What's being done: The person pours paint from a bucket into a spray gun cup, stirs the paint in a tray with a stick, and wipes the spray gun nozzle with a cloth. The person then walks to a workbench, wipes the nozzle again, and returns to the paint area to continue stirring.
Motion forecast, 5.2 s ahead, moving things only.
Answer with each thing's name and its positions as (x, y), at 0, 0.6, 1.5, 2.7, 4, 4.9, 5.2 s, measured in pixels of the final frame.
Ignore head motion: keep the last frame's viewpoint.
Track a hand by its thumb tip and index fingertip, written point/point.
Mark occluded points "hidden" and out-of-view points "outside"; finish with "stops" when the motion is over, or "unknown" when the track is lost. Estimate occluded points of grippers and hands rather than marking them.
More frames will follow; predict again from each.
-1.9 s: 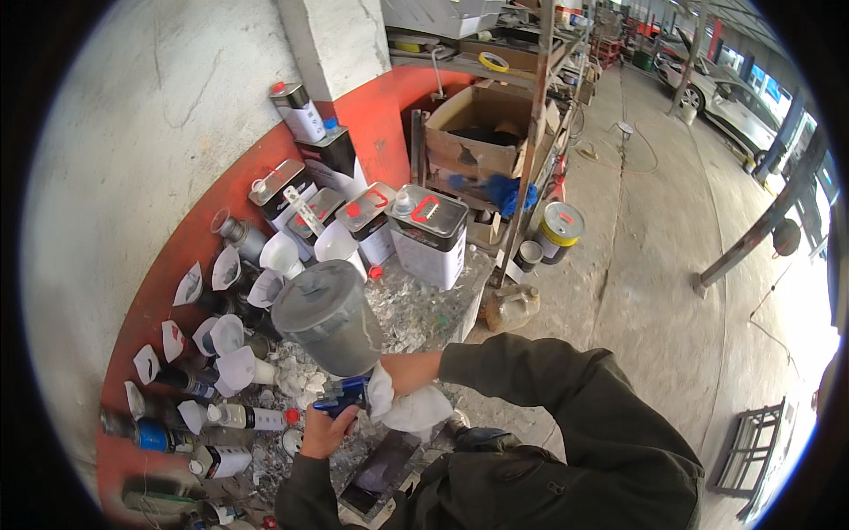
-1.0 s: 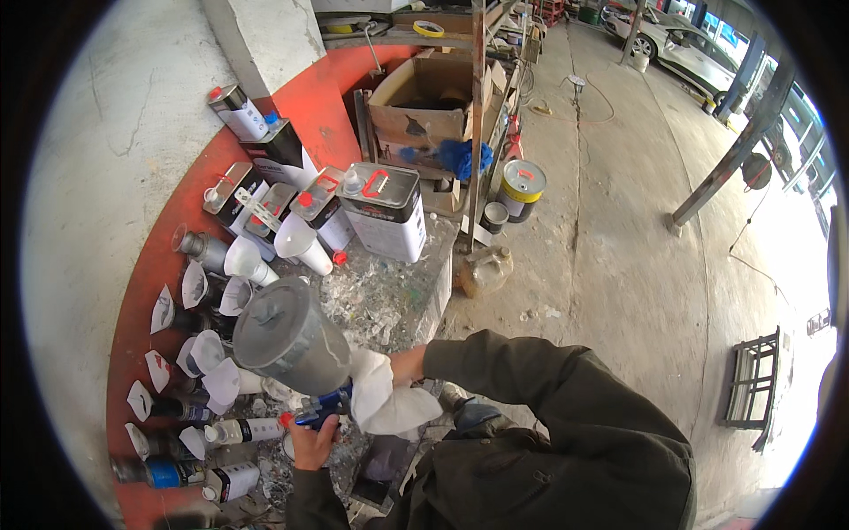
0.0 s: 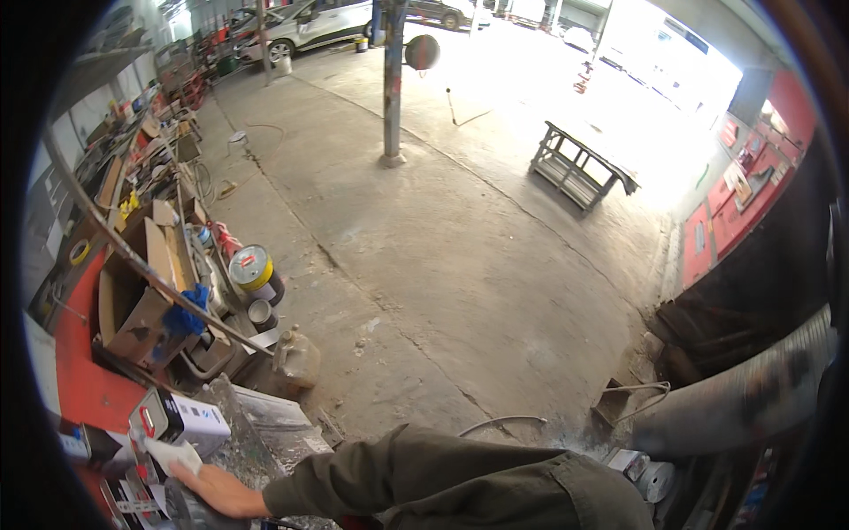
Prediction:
blue spray gun with grey cup: hidden hidden (201, 471) outside outside outside outside
white wiping cloth: (172, 461) (178, 471) (152, 436) outside (256, 511) (244, 504) (244, 504)
left hand: outside (277, 517)/(284, 519) (262, 505)/(271, 511) outside outside outside outside
right hand: (176, 467)/(176, 460) (172, 454)/(161, 432) (150, 437)/(151, 456) outside (256, 500)/(235, 493) (263, 489)/(252, 480) (258, 475)/(250, 467)

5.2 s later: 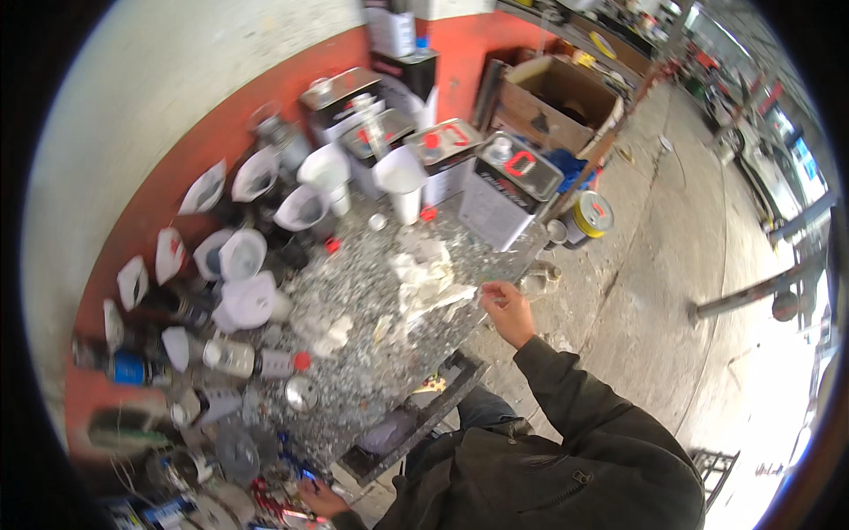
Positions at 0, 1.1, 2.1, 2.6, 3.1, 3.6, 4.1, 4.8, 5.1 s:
flat metal mixing stick: (370, 127) (370, 127) (372, 135) (385, 125) (390, 125) (405, 103) (441, 86) (441, 207) (444, 194)
plastic cup with white paper strainer: (401, 180) (394, 213) (404, 190) (411, 192) (404, 193) (387, 199) stops
left hand: (314, 474)/(306, 477) (411, 232)/(388, 218) (416, 214)/(389, 198) (415, 211)/(383, 198) (391, 221)/(367, 218) (375, 216)/(373, 220) (377, 206)/(366, 213) (396, 407)/(378, 396) (373, 436)/(358, 426)
right hand: (483, 300)/(485, 288) (469, 229)/(466, 224) (385, 142)/(389, 142) (390, 131)/(392, 128) (395, 131)/(404, 134) (412, 104)/(414, 102) (462, 75)/(459, 76) (500, 228)/(485, 225) (492, 244)/(477, 233)

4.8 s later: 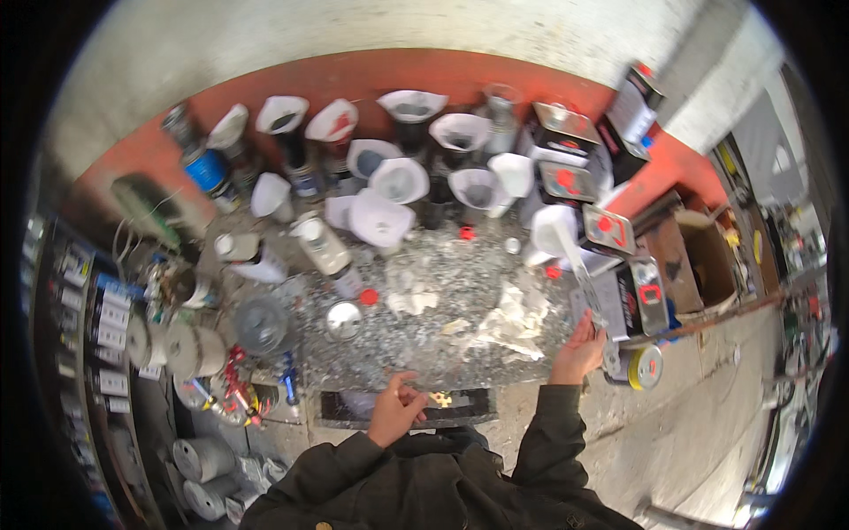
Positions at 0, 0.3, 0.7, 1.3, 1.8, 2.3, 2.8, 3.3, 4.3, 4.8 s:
flat metal mixing stick: (582, 281) (589, 270) (550, 254) (297, 512) outside (267, 503) (289, 485) (298, 488) (301, 490) (311, 498)
grey paint brush: hidden hidden hidden (271, 473) (271, 473) (271, 473) (271, 473) (276, 465) (282, 490) (278, 484)
left hand: (425, 395)/(416, 375) (384, 401)/(377, 383) (387, 424)/(384, 414) (358, 521)/(356, 516) outside outside (292, 495)/(297, 491) (305, 505)/(311, 505) (304, 502)/(310, 503) (314, 509)/(319, 510)
right hand: (604, 329)/(594, 318) (582, 335)/(579, 318) (549, 293)/(540, 287) (311, 478)/(310, 489) outside (264, 512)/(258, 508) (293, 489)/(286, 494) (282, 458)/(281, 451) (291, 482)/(288, 481) (282, 479)/(287, 478)

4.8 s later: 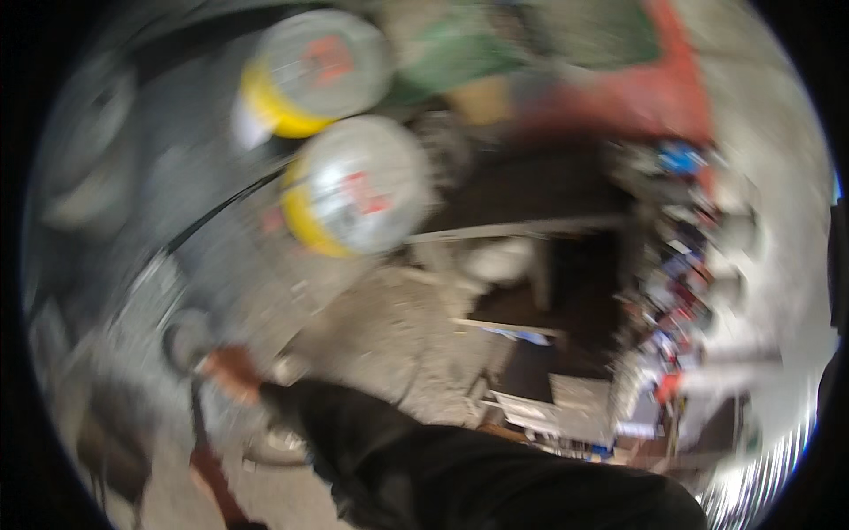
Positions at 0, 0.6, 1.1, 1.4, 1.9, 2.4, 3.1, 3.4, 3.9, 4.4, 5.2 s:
flat metal mixing stick: (198, 411) (184, 395) (206, 395) (215, 403) stops
grey paint brush: (208, 374) (208, 351) (206, 333) (209, 402) (200, 361) (202, 362) (203, 347) (203, 329) (209, 347) (202, 360) (198, 365)
left hand: (203, 440)/(204, 443) (181, 423)/(187, 425) (217, 444)/(225, 454) (227, 441)/(234, 453) (229, 441)/(235, 452) (225, 440)/(230, 446) (221, 443)/(223, 445) (224, 454)/(211, 441) (228, 454)/(207, 441) (222, 436)/(215, 433) (219, 438)/(213, 435)
right hand: (214, 365)/(223, 369) (223, 372)/(223, 353) (222, 337)/(219, 326) (237, 405)/(224, 392) (219, 374)/(212, 360) (221, 366)/(220, 359) (219, 356)/(218, 347) (220, 332)/(220, 325) (228, 350)/(226, 339) (223, 372)/(218, 360) (220, 371)/(215, 360)

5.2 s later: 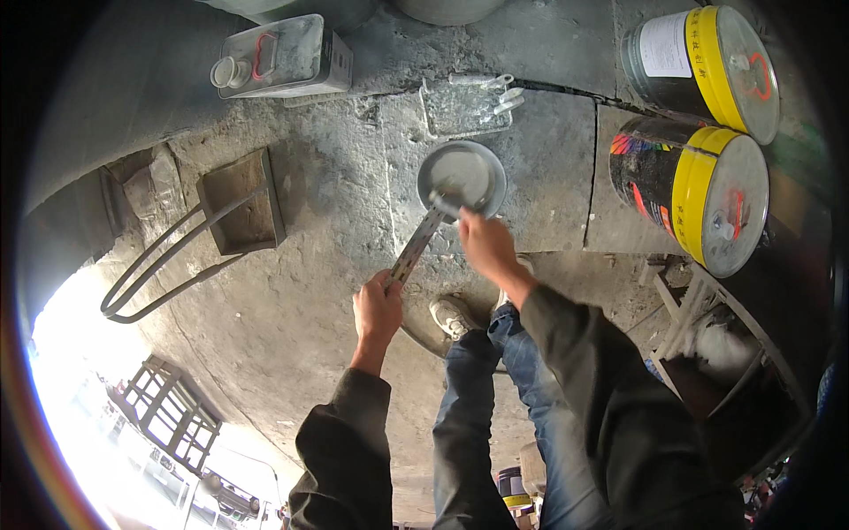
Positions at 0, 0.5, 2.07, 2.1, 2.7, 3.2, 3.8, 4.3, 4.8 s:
flat metal mixing stick: (415, 248) (417, 250) (432, 243) (431, 240) (426, 254) (436, 249) (426, 249) stops
grey paint brush: (447, 207) (450, 206) (473, 193) (473, 187) (457, 215) (474, 207) (457, 214) (432, 239) (439, 249)
left hand: (398, 284)/(390, 275) (400, 284)/(393, 276) (396, 298)/(400, 281) (395, 298)/(399, 281) (400, 297)/(392, 270) (414, 302)/(405, 277) (406, 285)/(402, 283) (412, 281)/(408, 298) (417, 292)/(403, 276)
right hand: (462, 228)/(461, 213) (469, 224)/(467, 215) (483, 202)/(481, 195) (483, 198)/(481, 191) (472, 239)/(469, 223) (482, 230)/(485, 218) (473, 237)/(473, 221) (448, 270)/(447, 248) (457, 271)/(458, 253)

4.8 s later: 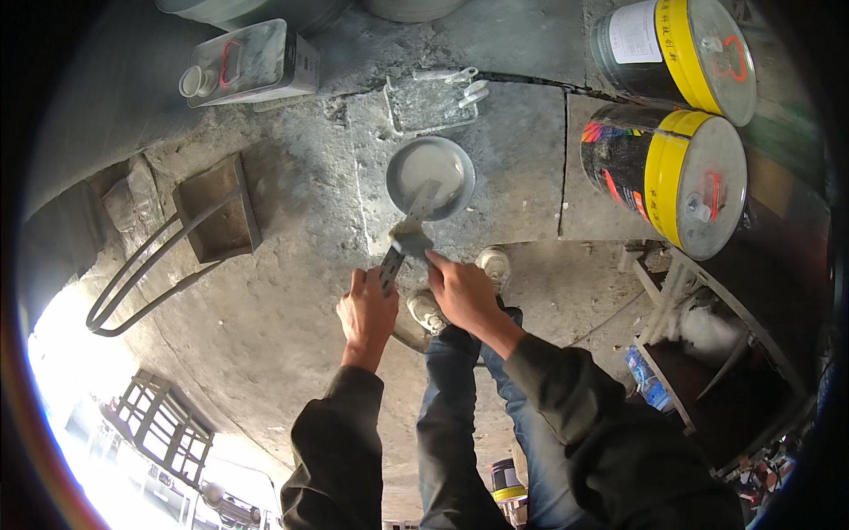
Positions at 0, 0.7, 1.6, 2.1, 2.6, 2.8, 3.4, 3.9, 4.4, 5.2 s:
white wiping cloth: hidden hidden hidden (651, 517) (651, 517) (648, 507) (664, 522) (675, 511) (677, 525) (671, 521)
flat metal mixing stick: (402, 245) (403, 245) (357, 320) outside outside outside (671, 522) outside (678, 522) outside
grey paint brush: (413, 242) (421, 214) (437, 189) (437, 189) (437, 189) (437, 189) hidden hidden hidden hidden
left hand: (394, 287)/(379, 272) (395, 281)/(392, 291) (356, 391)/(364, 379) outside outside outside outside outside outside outside
right hand: (432, 265)/(433, 246) (438, 234)/(440, 221) (490, 327)/(479, 322) (643, 499)/(638, 493) (639, 519)/(653, 518) (637, 507)/(656, 504) (665, 522)/(669, 515) (675, 511)/(677, 506) (671, 524)/(680, 518) (664, 525)/(675, 518)

